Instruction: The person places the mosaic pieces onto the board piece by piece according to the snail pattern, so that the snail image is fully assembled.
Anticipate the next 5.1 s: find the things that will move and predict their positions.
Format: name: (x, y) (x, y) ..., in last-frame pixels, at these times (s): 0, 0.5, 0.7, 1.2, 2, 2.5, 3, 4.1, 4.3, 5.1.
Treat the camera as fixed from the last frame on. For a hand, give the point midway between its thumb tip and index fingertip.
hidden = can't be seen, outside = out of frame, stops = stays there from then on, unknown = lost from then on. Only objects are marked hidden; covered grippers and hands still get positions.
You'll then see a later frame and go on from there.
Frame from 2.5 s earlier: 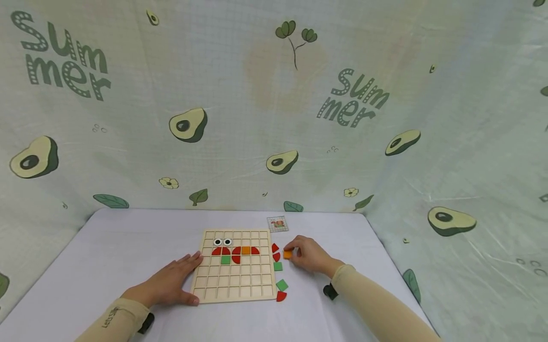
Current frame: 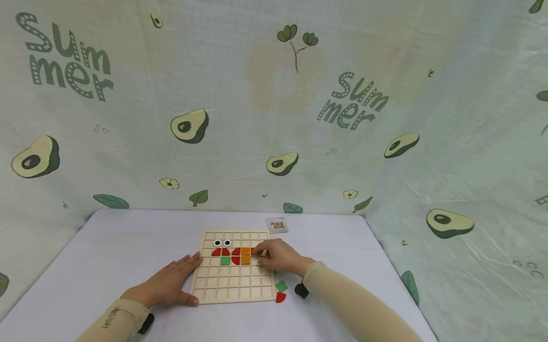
red quarter-circle tile: (274, 249) (274, 249) (274, 249) (274, 249) (280, 250) (282, 250) (282, 251) (288, 253) stops
right hand: (256, 262) (253, 266) (252, 267) (274, 252) (281, 254) (283, 255) (284, 256) (287, 259) stops

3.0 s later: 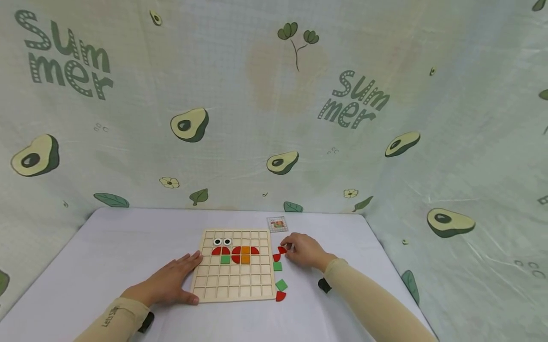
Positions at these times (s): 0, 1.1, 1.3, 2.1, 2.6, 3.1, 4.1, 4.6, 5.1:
red quarter-circle tile: (282, 250) (288, 253) (288, 254) (288, 254) (281, 250) (260, 254) (254, 259) stops
right hand: (284, 255) (287, 258) (288, 259) (288, 259) (280, 255) (259, 259) (255, 262) (257, 258) (275, 261)

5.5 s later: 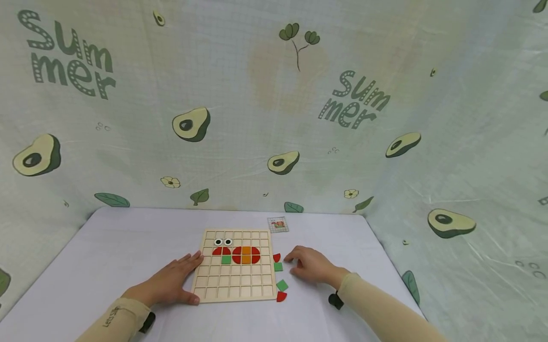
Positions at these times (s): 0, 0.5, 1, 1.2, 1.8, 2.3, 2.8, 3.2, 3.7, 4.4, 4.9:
red quarter-circle tile: (277, 257) (277, 257) (277, 257) (277, 257) (278, 259) (283, 257) (283, 257) (284, 257) (286, 257) (254, 259) (225, 268)
right hand: (289, 270) (290, 269) (283, 261) (278, 259) (279, 263) (284, 262) (283, 263) (284, 262) (286, 262) (252, 265) (224, 272)

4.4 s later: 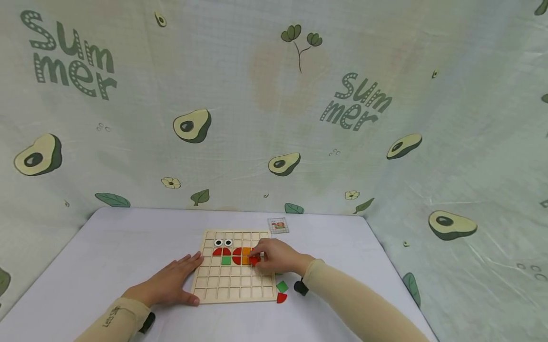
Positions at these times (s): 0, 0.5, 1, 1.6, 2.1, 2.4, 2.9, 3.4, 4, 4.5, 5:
red quarter-circle tile: (254, 260) (225, 269) stops
green square tile: (279, 269) (279, 269) (279, 269) (279, 269) (279, 269) (279, 269) (279, 270) (279, 271) (285, 268) (283, 266) (263, 266)
right hand: (252, 266) (224, 273) (223, 274) (240, 269) (281, 272) (281, 275) (280, 275) (280, 275) (286, 273) (284, 270) (263, 271)

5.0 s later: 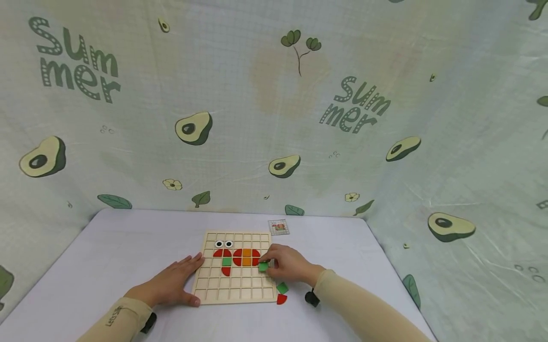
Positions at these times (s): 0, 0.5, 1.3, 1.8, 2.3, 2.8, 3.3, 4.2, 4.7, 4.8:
green square tile: (263, 267) (239, 270) stops
green square tile: (283, 288) (283, 288) (283, 288) (283, 288) (283, 288) (283, 288) (283, 288) (287, 282) (287, 272) (286, 269)
right hand: (263, 272) (239, 274) (237, 276) (238, 274) (273, 276) (286, 291) (284, 292) (287, 288) (287, 276) (286, 274)

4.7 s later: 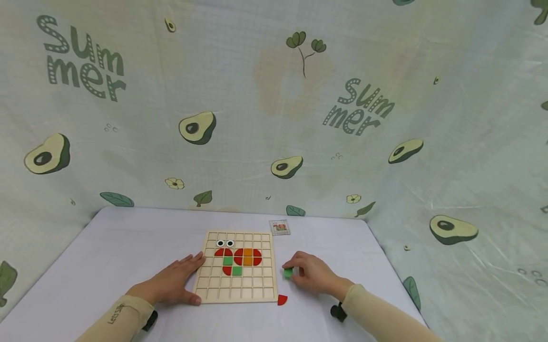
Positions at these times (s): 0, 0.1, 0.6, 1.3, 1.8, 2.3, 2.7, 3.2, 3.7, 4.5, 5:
green square tile: (288, 273) (287, 270) (273, 267) (250, 270) stops
red quarter-circle tile: (282, 299) (282, 299) (282, 299) (282, 299) (282, 299) (282, 299) (282, 299) (282, 299) (282, 298) (283, 287) (284, 283)
right hand: (288, 277) (287, 275) (273, 270) (249, 275) (247, 277) (248, 275) (265, 280) (285, 296) (285, 300) (285, 291) (285, 288)

